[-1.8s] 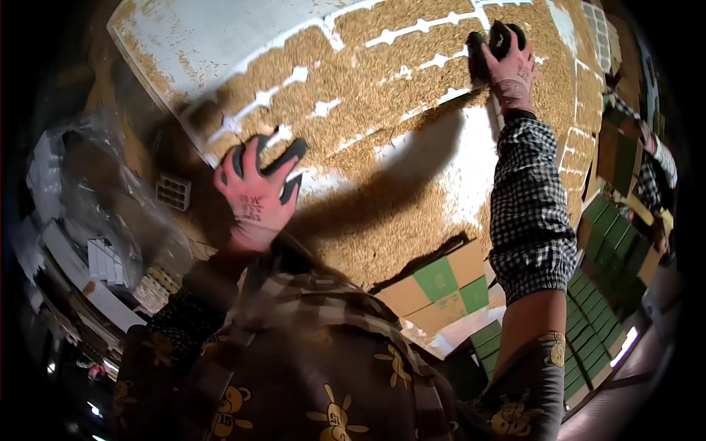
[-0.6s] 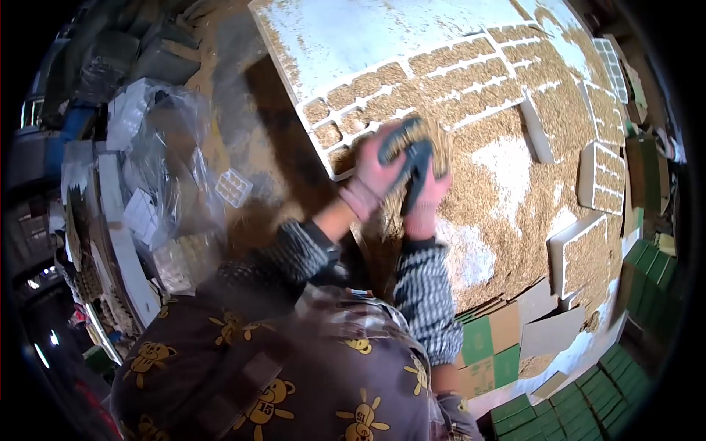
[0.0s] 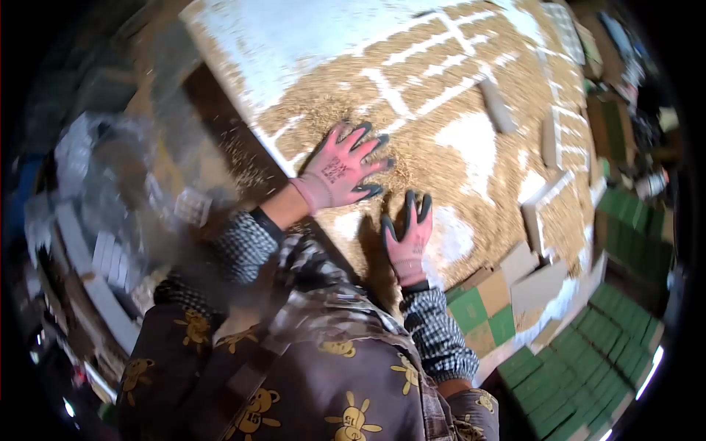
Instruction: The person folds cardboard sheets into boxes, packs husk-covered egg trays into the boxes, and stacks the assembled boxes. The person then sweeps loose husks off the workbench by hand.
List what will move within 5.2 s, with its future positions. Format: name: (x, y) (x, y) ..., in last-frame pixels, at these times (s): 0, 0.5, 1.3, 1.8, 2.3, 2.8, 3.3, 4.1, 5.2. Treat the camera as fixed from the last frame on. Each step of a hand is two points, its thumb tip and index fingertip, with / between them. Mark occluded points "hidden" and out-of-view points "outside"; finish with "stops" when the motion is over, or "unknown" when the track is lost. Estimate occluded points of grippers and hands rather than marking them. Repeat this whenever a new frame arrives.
green and brown cardboard box: (480, 314) (467, 336) (482, 397) (487, 383) (485, 376) (476, 360) (466, 337) (459, 384) (459, 384)
husk-covered white foam egg tray: (331, 121) (331, 121) (331, 121) (331, 121) (331, 121) (331, 121) (348, 157) (486, 322) (481, 332)
plain cardboard divider sheet: (538, 289) (538, 289) (538, 289) (538, 289) (538, 289) (538, 289) (538, 289) (538, 289) (538, 337)
left hand: (367, 183)/(383, 151) (439, 327)/(457, 304) (437, 397)/(455, 382) (444, 354)/(462, 348) (458, 337)/(474, 325) (474, 378)/(482, 373) (334, 205)/(304, 179) (506, 358)/(518, 340) (482, 324)/(492, 309)
right hand: (385, 222)/(408, 194) (474, 352)/(471, 348) (497, 379)/(512, 373) (502, 357)/(523, 371) (449, 374)/(482, 367) (476, 361)/(489, 350) (469, 360)/(484, 349) (473, 353)/(491, 342) (507, 367)/(517, 366)

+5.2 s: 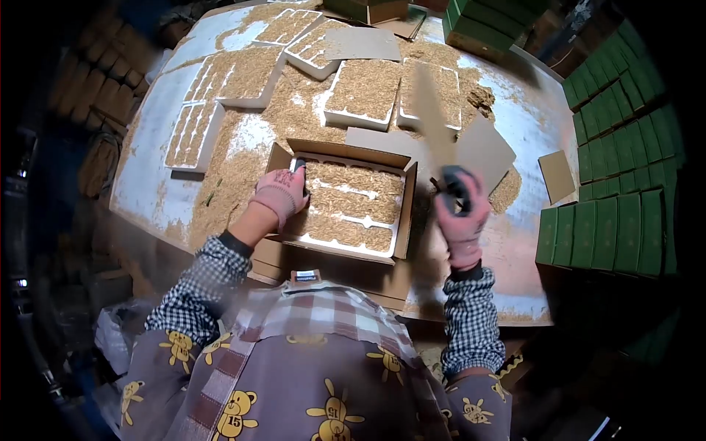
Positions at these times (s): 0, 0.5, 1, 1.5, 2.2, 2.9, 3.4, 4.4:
green and brown cardboard box: (342, 281) (342, 281) (342, 281) (342, 281) (342, 281) (380, 217) (293, 226) (304, 202)
plain cardboard divider sheet: (434, 121) (350, 218) (364, 215) hidden hidden hidden hidden hidden
left hand: (304, 195)/(296, 174) (317, 227)/(331, 203) (305, 188)/(311, 183) unknown
right hand: (442, 195)/(448, 177) (392, 219)/(417, 199) (393, 229)/(415, 204) unknown

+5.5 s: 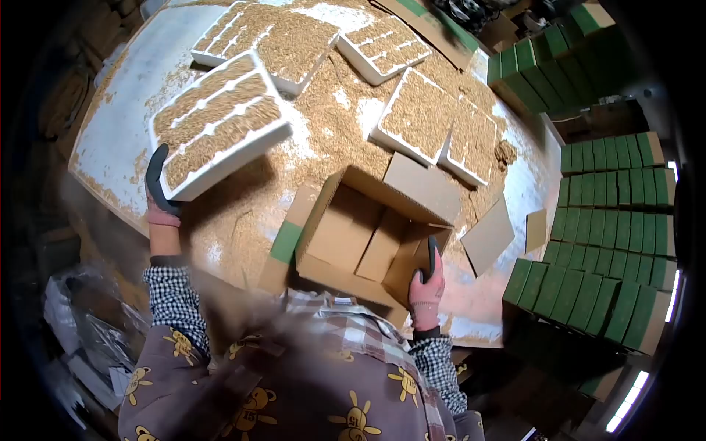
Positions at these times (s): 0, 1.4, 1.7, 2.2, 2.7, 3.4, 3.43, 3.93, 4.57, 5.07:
green and brown cardboard box: (370, 237) (377, 235) (377, 235) (371, 238) (460, 292) (494, 325) stops
green and brown cardboard box: (287, 240) (287, 240) (287, 240) (287, 240) (287, 240) (398, 272) (419, 286) (439, 286) (419, 295) (422, 280)
plain cardboard divider sheet: (488, 236) (400, 227) (385, 241) (367, 242) (461, 300) (499, 329) stops
left hand: (165, 150)/(174, 134) (375, 257)/(389, 235) (367, 262)/(381, 242) (335, 196)/(337, 173) (454, 293)/(451, 277) (365, 310)/(379, 270) (356, 311)/(380, 277) (348, 292)/(380, 274) (373, 256)/(392, 236) (346, 307)/(384, 273)
right hand: (419, 272)/(437, 242) (374, 285)/(379, 271) (409, 285)/(421, 265) (382, 242)/(412, 234) (484, 336)/(485, 326) (451, 316)/(457, 302) (463, 313)/(467, 298) (473, 318)/(482, 301) (491, 282)/(505, 246) (456, 246)/(482, 233)

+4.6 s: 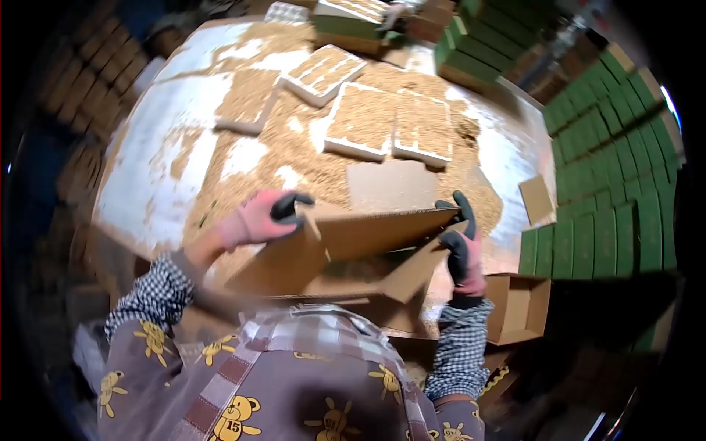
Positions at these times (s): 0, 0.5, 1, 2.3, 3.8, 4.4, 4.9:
green and brown cardboard box: (347, 254) (357, 244) (346, 219) (341, 241) (356, 239) (356, 239) (352, 233)
husk-covered white foam egg tray: (248, 99) (248, 99) (248, 99) (264, 210) (347, 235) hidden hidden
plain cardboard divider sheet: (392, 185) (392, 185) (392, 185) (392, 185) (396, 179) (358, 246) (364, 246)
left hand: (295, 222)/(311, 203) (292, 282)/(321, 244) (306, 199)/(309, 174) (222, 191)/(218, 183) (319, 239)/(303, 215) (329, 257)/(349, 231) (357, 257)/(364, 240)
right hand: (447, 236)/(455, 196) (402, 212)/(420, 188) (365, 294)/(417, 258) (398, 269)/(401, 244) (418, 200)/(447, 179) (401, 244)/(392, 243) (417, 234)/(421, 218)

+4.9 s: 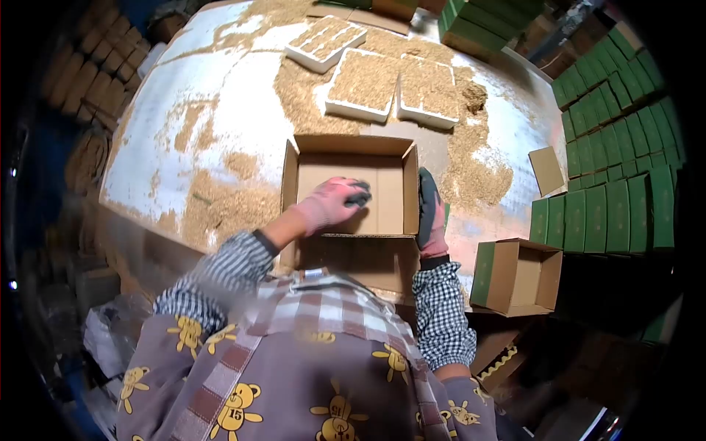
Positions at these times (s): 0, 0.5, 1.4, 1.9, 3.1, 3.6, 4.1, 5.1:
green and brown cardboard box: (353, 190) (378, 206) (538, 281) stops
green and brown cardboard box: (359, 262) (359, 262) (359, 262) (415, 247) (398, 204) (404, 199) (390, 230) (366, 267)
husk-covered white foam egg tray: (362, 83) (362, 83) (362, 83) (362, 83) (362, 83) (362, 83) (366, 85) (393, 186)
plain cardboard divider sheet: (364, 201) (389, 211) (546, 287) stops
left hand: (357, 212)/(365, 196) (329, 200)/(328, 181) (463, 243)/(464, 230) (336, 281)/(359, 261) (326, 184)/(330, 168) (426, 279)/(437, 281) (372, 65)/(364, 45) (338, 170)/(350, 147)
right hand: (420, 189)/(424, 174) (432, 226)/(446, 201) (488, 327)/(488, 322) (499, 252)/(491, 230) (385, 276)/(432, 235) (474, 229)/(479, 209) (425, 272)/(432, 265) (419, 248)/(436, 220)

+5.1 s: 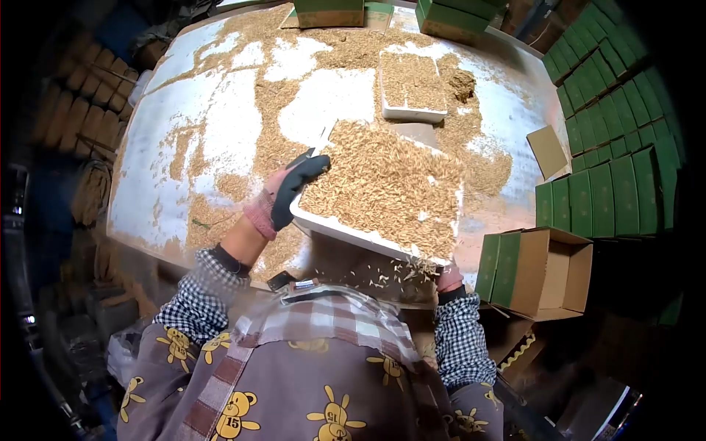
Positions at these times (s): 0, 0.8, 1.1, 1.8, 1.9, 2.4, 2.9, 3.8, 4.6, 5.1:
green and brown cardboard box: (364, 276) (387, 210) (416, 218) (437, 241) (432, 239) (422, 224) (417, 220) (572, 274) (594, 281) (594, 281)
husk-covered white foam egg tray: (381, 193) (389, 202) (409, 217) (432, 262) (432, 261) hidden hidden hidden hidden hidden
plain cardboard divider sheet: (396, 147) (396, 147) (396, 147) (416, 206) (417, 211) (412, 217) (404, 221) (547, 248) hidden hidden
plain cardboard divider sheet: (417, 133) (417, 133) (417, 133) (417, 133) (417, 133) (417, 133) (417, 133) (417, 133) (417, 133) (407, 152)
left hand: (315, 189)/(324, 164) (344, 192)/(328, 184) (302, 173)/(304, 167) (395, 258)/(407, 247) (399, 264)/(408, 249) (403, 241)/(404, 220) (354, 209)/(349, 191) (549, 277)/(531, 251) (475, 256)/(471, 233) (382, 186)/(373, 149)
right hand: (416, 252)/(431, 221) (435, 259)/(449, 212) (464, 268)/(475, 232) (481, 243)/(492, 222) (481, 246)/(490, 227) (472, 240)/(486, 218) (447, 224)/(464, 208) (559, 311)/(559, 301) (502, 321)/(491, 321) (449, 161)/(452, 154)

